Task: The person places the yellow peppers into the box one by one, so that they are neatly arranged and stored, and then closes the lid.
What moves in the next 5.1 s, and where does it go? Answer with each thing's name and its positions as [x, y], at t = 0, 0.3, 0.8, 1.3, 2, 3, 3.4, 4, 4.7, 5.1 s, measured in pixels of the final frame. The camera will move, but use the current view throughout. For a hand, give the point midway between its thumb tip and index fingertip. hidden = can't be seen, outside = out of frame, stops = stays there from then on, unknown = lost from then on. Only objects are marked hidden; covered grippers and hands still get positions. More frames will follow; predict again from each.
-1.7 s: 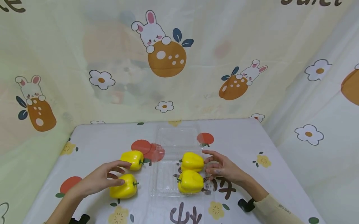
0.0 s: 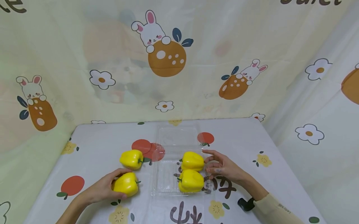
yellow bell pepper: [126, 184] [126, 185] [127, 183] [133, 177] [139, 176] [149, 174] [151, 174] [156, 174] [163, 177] [165, 178]
left hand: [138, 180] [138, 181] [139, 179] [145, 173] [151, 172] [161, 170] [163, 170] [167, 170] [174, 173] [176, 173]

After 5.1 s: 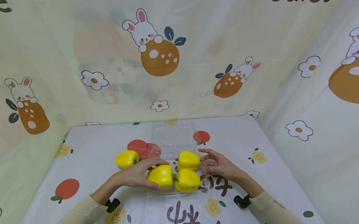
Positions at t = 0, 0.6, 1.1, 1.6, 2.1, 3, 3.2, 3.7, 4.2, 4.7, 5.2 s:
left hand: [172, 173] [173, 174] [173, 174] [173, 174] [174, 173] [175, 177] stops

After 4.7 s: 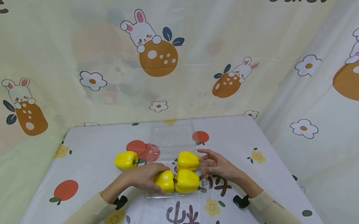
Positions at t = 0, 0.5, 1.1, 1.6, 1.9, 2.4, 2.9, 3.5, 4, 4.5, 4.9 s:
yellow bell pepper: [126, 161] [126, 161] [126, 161] [126, 161] [126, 161] [126, 161] [127, 161] [128, 162] [129, 159] [135, 155] [139, 156]
left hand: [174, 180] [174, 178] [170, 164] [152, 155] [141, 149] [135, 151] [138, 157] [139, 158] [141, 154] [145, 149] [150, 150]

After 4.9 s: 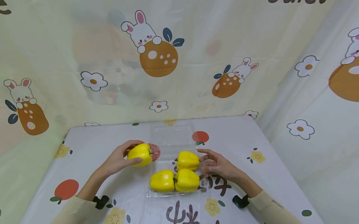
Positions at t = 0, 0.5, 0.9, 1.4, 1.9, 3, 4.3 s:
yellow bell pepper: [139, 155] [144, 156] [147, 157] [151, 157] [154, 157] [157, 159] [160, 159]
left hand: [150, 150] [154, 151] [159, 152] [161, 152] [164, 152] [168, 153] [172, 154]

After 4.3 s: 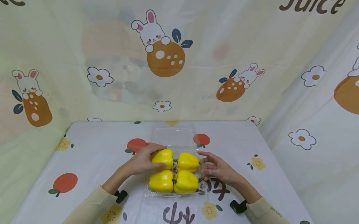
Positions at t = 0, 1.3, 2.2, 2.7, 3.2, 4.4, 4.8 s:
left hand: [173, 155] [174, 158] [173, 159] [173, 159] [174, 159] [169, 153] [161, 143]

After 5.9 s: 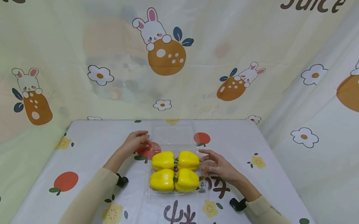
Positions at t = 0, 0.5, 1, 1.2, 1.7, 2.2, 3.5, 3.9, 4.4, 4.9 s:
clear plastic box's hinged lid: [173, 134] [173, 134] [174, 131] [174, 130] [174, 127] [176, 126] [178, 137] [179, 147] [179, 159] [178, 162]
left hand: [155, 133] [157, 133] [157, 132] [158, 132] [157, 130] [157, 131] [156, 144] [154, 146] [156, 149] [156, 152]

